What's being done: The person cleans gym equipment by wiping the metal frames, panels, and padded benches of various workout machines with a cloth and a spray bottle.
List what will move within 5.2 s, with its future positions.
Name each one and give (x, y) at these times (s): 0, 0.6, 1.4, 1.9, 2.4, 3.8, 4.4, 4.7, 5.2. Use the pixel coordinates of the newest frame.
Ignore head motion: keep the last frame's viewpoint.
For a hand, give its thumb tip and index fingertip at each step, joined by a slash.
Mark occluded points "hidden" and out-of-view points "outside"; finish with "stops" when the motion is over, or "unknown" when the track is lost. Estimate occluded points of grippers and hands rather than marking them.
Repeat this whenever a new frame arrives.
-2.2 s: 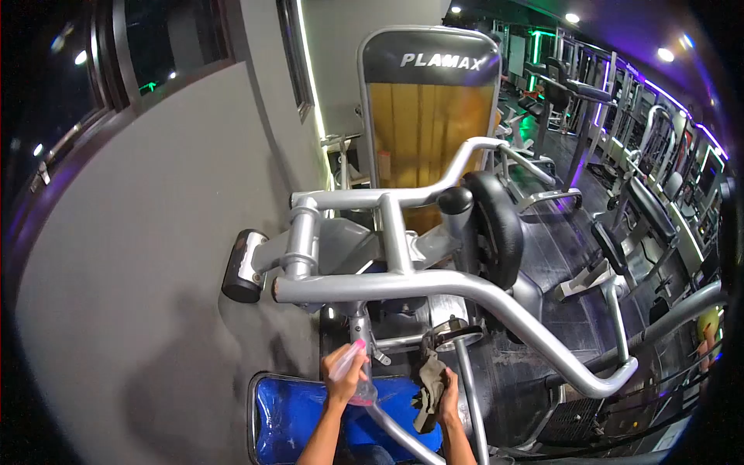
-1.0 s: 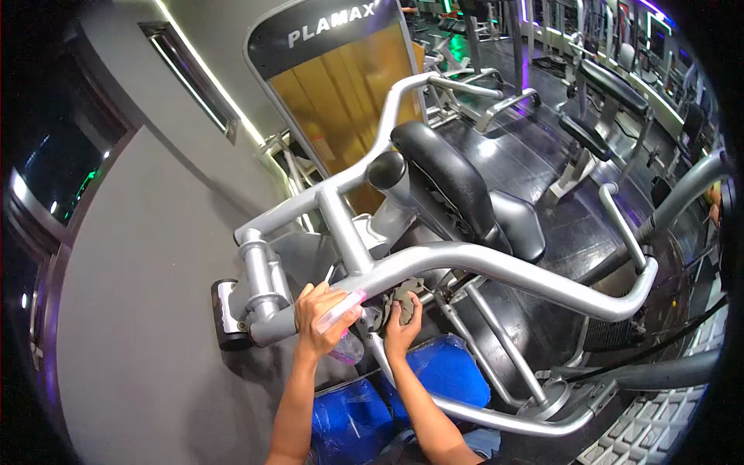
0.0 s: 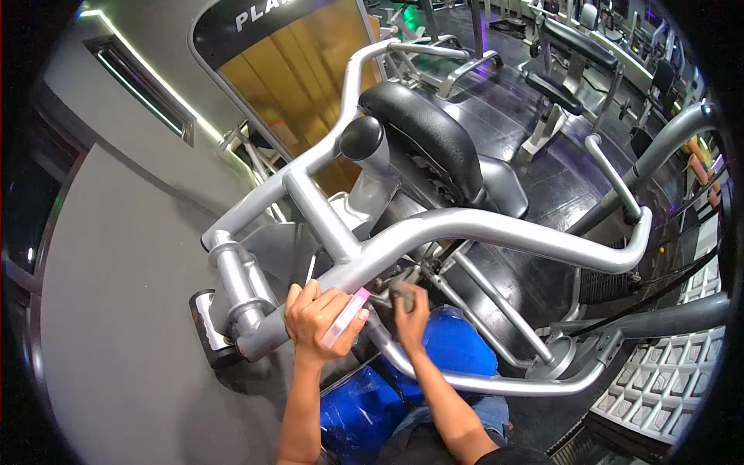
clear spray bottle with pink nozzle: (345, 323) (348, 324) (402, 349) (398, 366) (391, 375) (423, 312) (405, 300) (402, 295) (402, 293)
gray-green cleaning cloth: (402, 292) (393, 302) (402, 274) (400, 303) (436, 287) (421, 252) (409, 254) (414, 266) (417, 270)
left hand: (366, 307)/(350, 303) (363, 312)/(351, 304) (405, 338)/(403, 338) (399, 355)/(398, 354) (390, 365)/(389, 363) (413, 284)/(415, 291) (398, 290)/(404, 286) (401, 281)/(402, 282) (396, 276)/(399, 277)
right hand: (399, 294)/(404, 284) (392, 304)/(394, 291) (406, 272)/(404, 264) (397, 280)/(386, 285) (440, 268)/(428, 270) (416, 247)/(412, 238) (409, 258)/(403, 250) (413, 269)/(407, 261) (413, 270)/(408, 264)

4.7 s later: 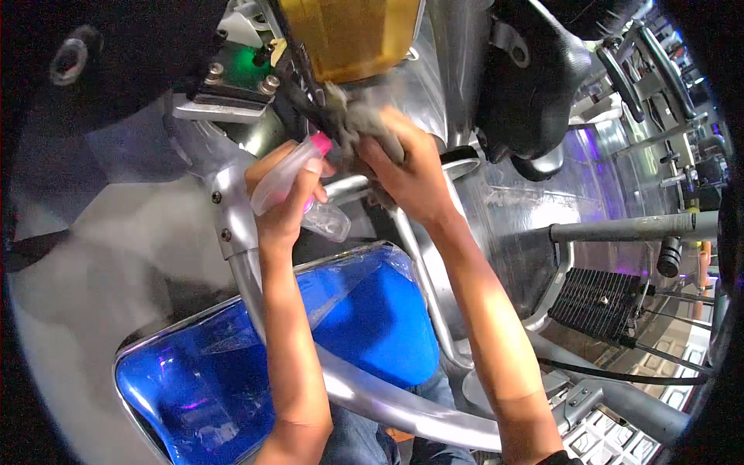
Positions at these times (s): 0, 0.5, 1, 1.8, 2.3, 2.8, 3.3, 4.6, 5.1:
clear spray bottle with pink nozzle: (305, 198) (317, 197) (333, 210) (335, 218) (338, 220) (336, 218) (334, 215) (257, 250) (277, 325)
gray-green cleaning cloth: (365, 135) (369, 152) (382, 167) (389, 186) (388, 181) (376, 215) (383, 200) (365, 169) (369, 179)
left hand: (313, 157)/(322, 166) (315, 152)/(326, 162) (329, 155)/(338, 159) (340, 164)/(345, 180) (355, 166)/(354, 177) (350, 161)/(350, 168) (340, 153)/(342, 168) (229, 218)/(263, 213) (262, 302)/(290, 296)
right hand: (359, 141)/(352, 119) (359, 149)/(353, 131) (377, 169)/(371, 159) (388, 181)/(391, 176) (398, 192)/(398, 180) (388, 197)/(379, 194) (398, 182)/(383, 175) (388, 133)/(368, 120) (386, 110)/(347, 98)

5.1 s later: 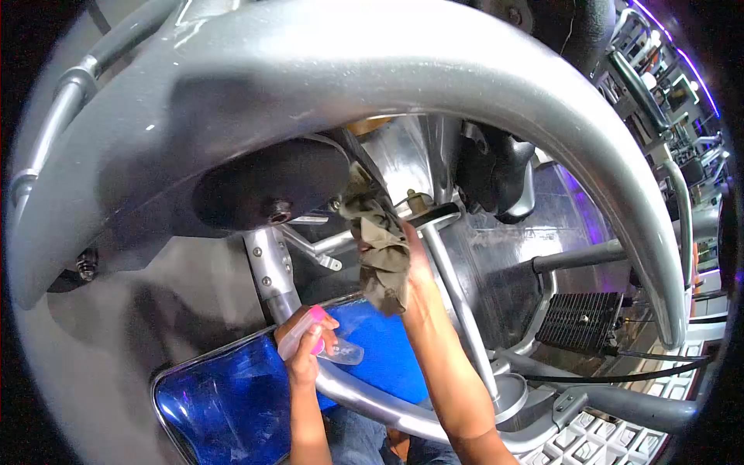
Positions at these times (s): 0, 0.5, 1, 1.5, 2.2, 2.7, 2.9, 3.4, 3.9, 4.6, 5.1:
clear spray bottle with pink nozzle: (321, 341) (337, 311) (386, 277) (391, 265) stops
gray-green cleaning cloth: (380, 250) (379, 267) (429, 311) (431, 293) (434, 220) (423, 222) (437, 213) (453, 226) (420, 264) (400, 251) (425, 243)
left hand: (313, 325)/(328, 322) (333, 288)/(342, 280) (403, 254)/(396, 266) (402, 240)/(397, 245) (401, 239)/(400, 247) (402, 243)/(401, 253) (397, 242)/(396, 247) (402, 243)/(400, 250) stops
right hand: (389, 206)/(367, 202) (402, 232)/(374, 229) (443, 291)/(429, 290) (445, 281)/(434, 278) (436, 220)/(433, 206) (427, 228)/(420, 217) (443, 216)/(446, 205) (462, 211)/(465, 211) (431, 252)/(424, 251) (404, 241)/(402, 240) (437, 227)/(427, 227)

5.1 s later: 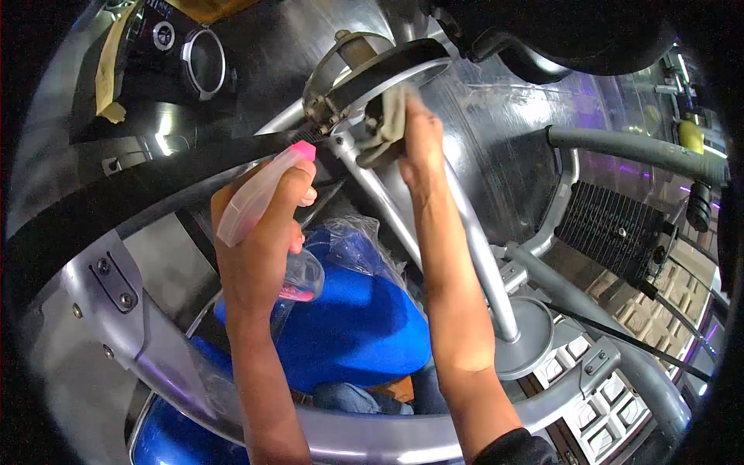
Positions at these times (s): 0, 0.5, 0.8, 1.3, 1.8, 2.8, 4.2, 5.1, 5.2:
clear spray bottle with pink nozzle: (282, 229) (279, 231) (275, 231) (281, 234) (289, 230) (320, 235) (323, 236) (335, 243) (337, 246)
gray-green cleaning cloth: (387, 124) (376, 127) (415, 95) (422, 108) (414, 119) (426, 119) (414, 149) (423, 194) (413, 168)
left hand: (312, 177)/(304, 173) (302, 172)/(297, 174) (297, 175)/(294, 175) (307, 180)/(291, 181) (322, 181)/(314, 200) (355, 180)/(346, 213) (364, 189)/(352, 212) (382, 205)/(365, 225) (387, 200)/(373, 219)
right hand: (406, 90)/(387, 93) (386, 94)/(383, 91) (438, 67)/(425, 62) (441, 62)/(428, 61) (412, 74)/(403, 77) (428, 128)/(439, 114) (423, 163)/(418, 145) (436, 195)/(425, 190) (429, 174)/(414, 164)

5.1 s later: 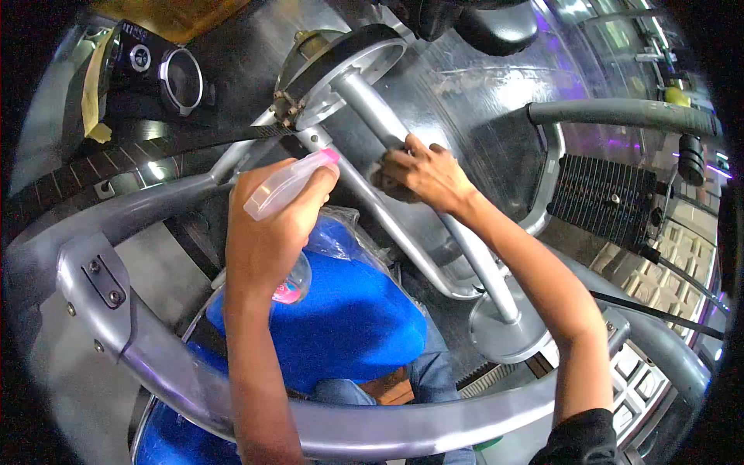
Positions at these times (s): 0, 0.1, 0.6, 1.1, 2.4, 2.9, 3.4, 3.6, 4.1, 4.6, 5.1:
clear spray bottle with pink nozzle: (291, 217) (293, 220) (343, 246) (336, 250) (323, 240) (329, 244) (341, 247) (349, 249) (362, 253) (379, 248) (402, 262)
gray-green cleaning cloth: (395, 177) (381, 151) (424, 186) (428, 169) (410, 175) (427, 209) (409, 166) (456, 203) (439, 173) (458, 209) (486, 250)
left hand: (331, 175)/(321, 199) (335, 169)/(328, 192) (381, 165)/(373, 177) (376, 170)/(360, 206) (371, 226)/(344, 241) (375, 217)/(349, 240) (397, 227)/(363, 239) (396, 224)/(369, 228) (404, 233)/(377, 244) (424, 223)/(396, 224) (451, 240)/(419, 254)
right hand: (409, 175)/(397, 172) (398, 155)/(381, 147) (433, 202)/(433, 181) (431, 173)/(439, 156) (421, 193)/(406, 179) (434, 226)/(423, 218) (428, 178)/(418, 154) (461, 218)/(462, 193) (439, 156)/(434, 153) (461, 200)/(466, 190) (487, 255)/(494, 238)

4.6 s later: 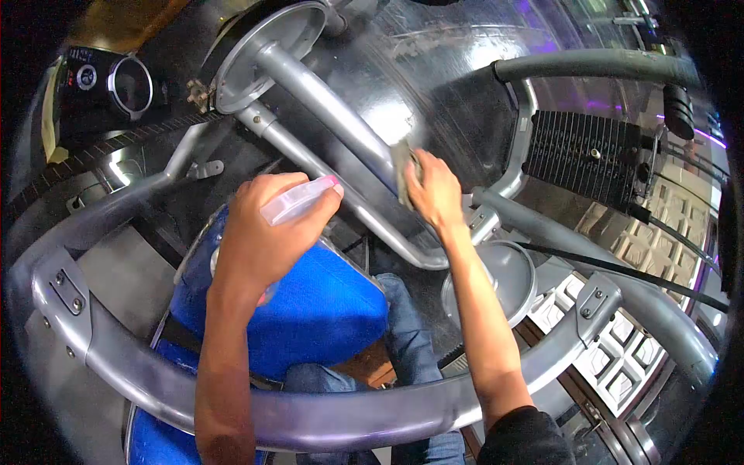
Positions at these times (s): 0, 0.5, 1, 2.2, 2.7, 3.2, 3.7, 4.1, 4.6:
clear spray bottle with pink nozzle: (288, 223) (314, 235) (308, 220) (346, 253) (363, 269) (375, 262) (356, 261) (353, 257) (357, 255)
gray-green cleaning cloth: (405, 172) (444, 214) (395, 164) (440, 224) (453, 231) (433, 207) (459, 233) (413, 186) (420, 194)
left hand: (334, 188)/(308, 194) (370, 204)/(334, 225) (353, 184)/(330, 205) (389, 229)/(371, 241) (410, 215)/(393, 224) (426, 215)/(402, 231) (404, 238)/(379, 254) (410, 222)/(388, 238) (414, 186)/(395, 205)
right hand: (406, 162)/(413, 150) (445, 220)/(452, 200) (397, 188)/(394, 163) (444, 223)/(445, 207) (460, 220)/(462, 208) (434, 198)/(436, 180) (454, 217)/(449, 217) (408, 191)/(416, 172) (400, 209)/(392, 201)

